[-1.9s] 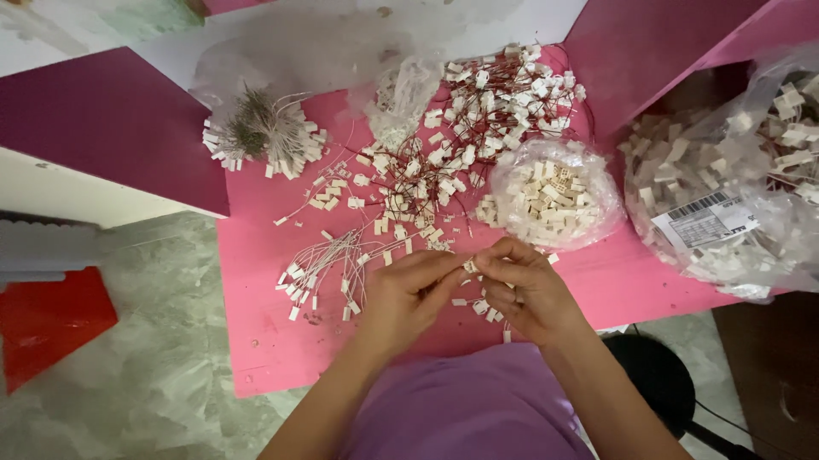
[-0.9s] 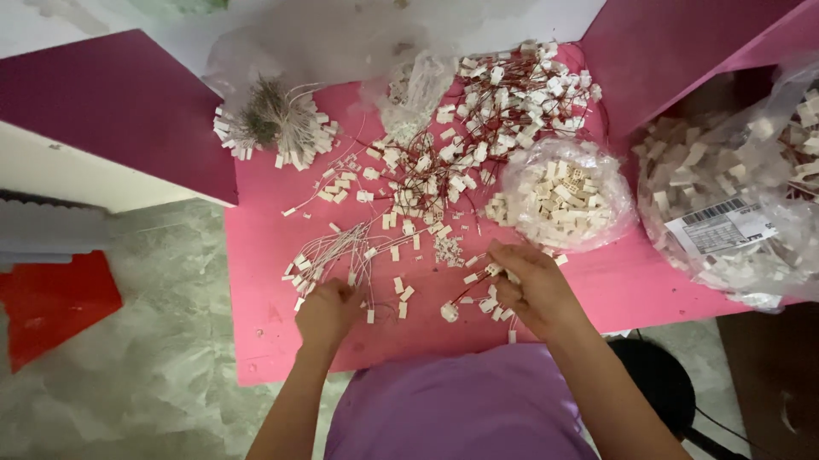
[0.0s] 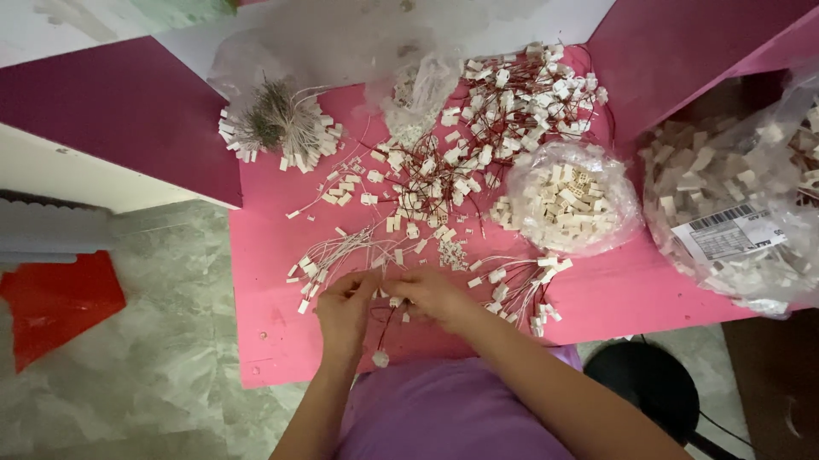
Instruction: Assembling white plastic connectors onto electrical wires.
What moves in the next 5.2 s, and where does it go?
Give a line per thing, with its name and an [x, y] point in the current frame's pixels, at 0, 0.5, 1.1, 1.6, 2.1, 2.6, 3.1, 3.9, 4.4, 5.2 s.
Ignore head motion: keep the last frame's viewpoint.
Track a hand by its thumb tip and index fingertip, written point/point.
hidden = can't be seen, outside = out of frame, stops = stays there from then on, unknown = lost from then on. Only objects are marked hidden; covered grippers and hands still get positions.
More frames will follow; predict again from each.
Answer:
red wire with white connectors: [386, 330] [419, 315] [460, 301] [468, 302] [467, 296] [479, 275] [475, 274] [475, 270] [469, 270] [504, 289]
white wire with white connector: [381, 266] [387, 249] [409, 285] [400, 352] [394, 355] [393, 362] [400, 352] [398, 359] [426, 334] [458, 306]
left hand: [373, 278]/[374, 273] [385, 271]/[395, 267] [419, 238]/[427, 234] [454, 272]/[464, 275] [457, 276]/[463, 288] [460, 290]/[465, 298] [453, 279]/[461, 295] [471, 279]/[471, 302] [464, 281]/[460, 293] [445, 266]/[434, 256]
right hand: [386, 287]/[381, 292] [400, 284]/[400, 285] [451, 263]/[442, 250] [479, 251]/[472, 253] [480, 252]/[473, 259] [492, 238]/[476, 249] [481, 245]/[472, 241] [479, 247]/[470, 250] [472, 255]/[466, 251] [512, 264]/[507, 280]

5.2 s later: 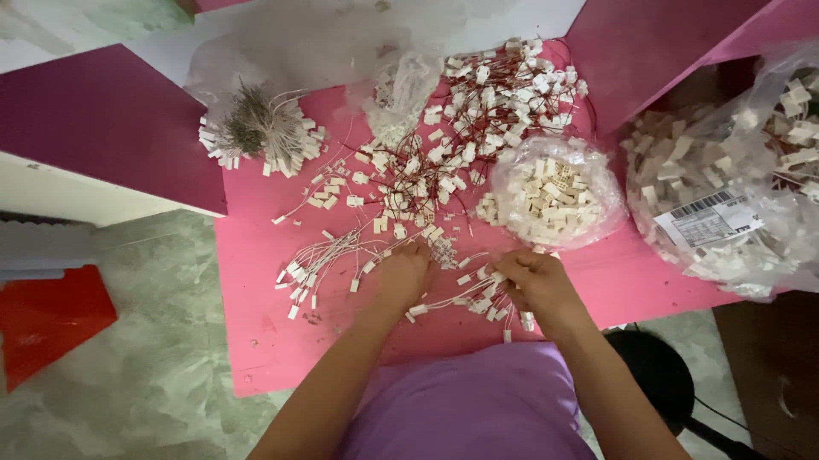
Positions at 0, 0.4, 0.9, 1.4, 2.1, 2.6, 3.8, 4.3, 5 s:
red wire with white connectors: [489, 284] [469, 295] [467, 293] [458, 300] [457, 262] [477, 267] [526, 306] hidden hidden
white wire with white connector: [444, 303] [435, 306] [436, 304] [436, 285] [451, 266] hidden hidden hidden hidden
red wire with white connectors: hidden hidden hidden hidden hidden hidden hidden [425, 170] [463, 231]
left hand: [433, 263]/[422, 254] [410, 262]/[407, 257] [424, 266]/[416, 261] [478, 273]/[478, 257] [471, 271]/[469, 250] [475, 280]/[474, 260] [472, 231]/[479, 223] [423, 135]/[428, 136] [455, 221]/[464, 221]
right hand: [496, 259]/[493, 275] [470, 264]/[467, 274] [472, 265]/[470, 277] [486, 257]/[469, 258] [492, 245]/[488, 256] [487, 249]/[492, 267] [508, 252]/[506, 263] [495, 228]/[485, 228] [482, 241]/[477, 268]

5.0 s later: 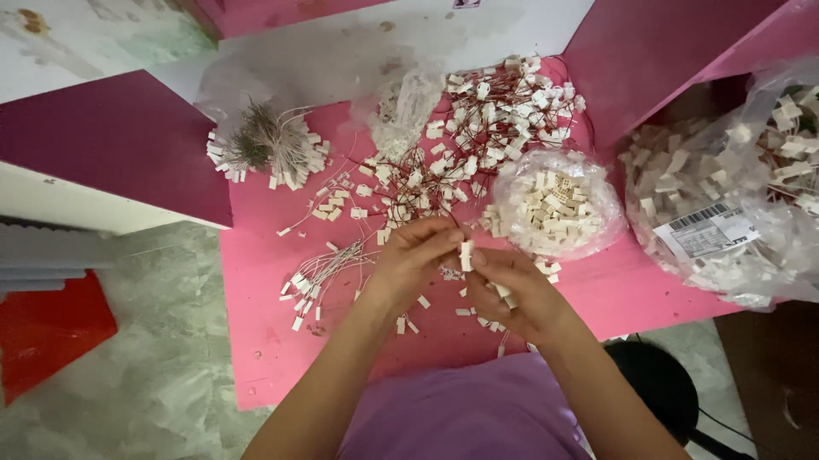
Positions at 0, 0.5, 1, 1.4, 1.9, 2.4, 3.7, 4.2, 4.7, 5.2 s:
red wire with white connectors: [462, 245] [449, 281] [455, 303] [480, 256] [446, 310] [442, 305] [479, 278] [476, 280] [475, 277] [471, 273]
left hand: [454, 235]/[463, 235] [463, 236]/[472, 237] [481, 267]/[485, 268] [471, 264]/[474, 259] [459, 268]/[468, 278] [464, 273]/[469, 280] [467, 292]/[466, 297] [461, 289]/[460, 296] [471, 282]/[468, 291] [468, 282]/[461, 289]
right hand: [480, 255]/[476, 281] [483, 280]/[469, 280] [512, 243]/[503, 244] [504, 248]/[498, 256] [495, 253]/[486, 258] [505, 244]/[488, 247] [506, 264]/[497, 255] [498, 260]/[483, 258] [487, 268]/[484, 258] [481, 272]/[481, 263]

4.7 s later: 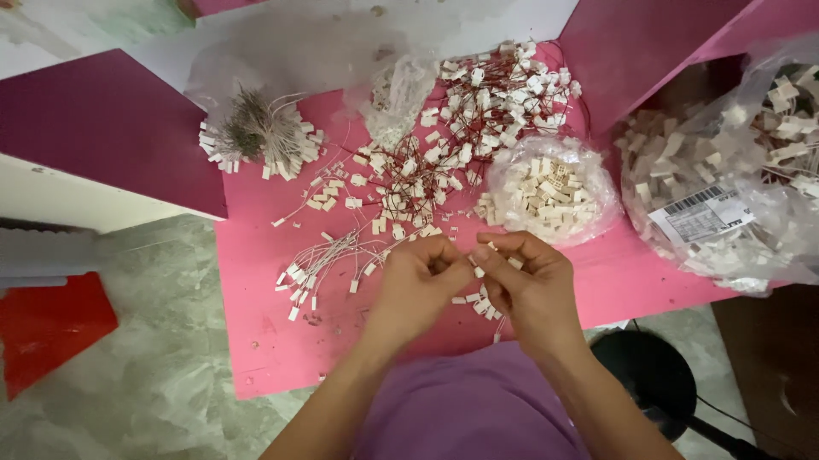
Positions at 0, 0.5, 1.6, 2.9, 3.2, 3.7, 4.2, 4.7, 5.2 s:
red wire with white connectors: [472, 262] [468, 258] [458, 287] [455, 254] [449, 261] [453, 261] [464, 252] [482, 222] [534, 238]
small white plastic clip: hidden hidden [419, 248] [452, 239] [450, 235] [454, 238] [458, 293] [462, 344] [457, 311]
left hand: [468, 267]/[465, 276] [465, 267]/[458, 275] [430, 248]/[431, 244] [444, 248]/[449, 229] [443, 243]/[446, 227] [450, 249]/[452, 236] [448, 256]/[456, 243] [428, 274]/[431, 265] [458, 344]/[455, 333]
right hand: [484, 253]/[481, 243] [478, 257]/[478, 247] [481, 261]/[473, 264] [463, 242]/[453, 244] [466, 240]/[455, 249] [466, 246]/[457, 251] [478, 241]/[473, 243] [524, 220]/[522, 225] [548, 225]/[541, 230]

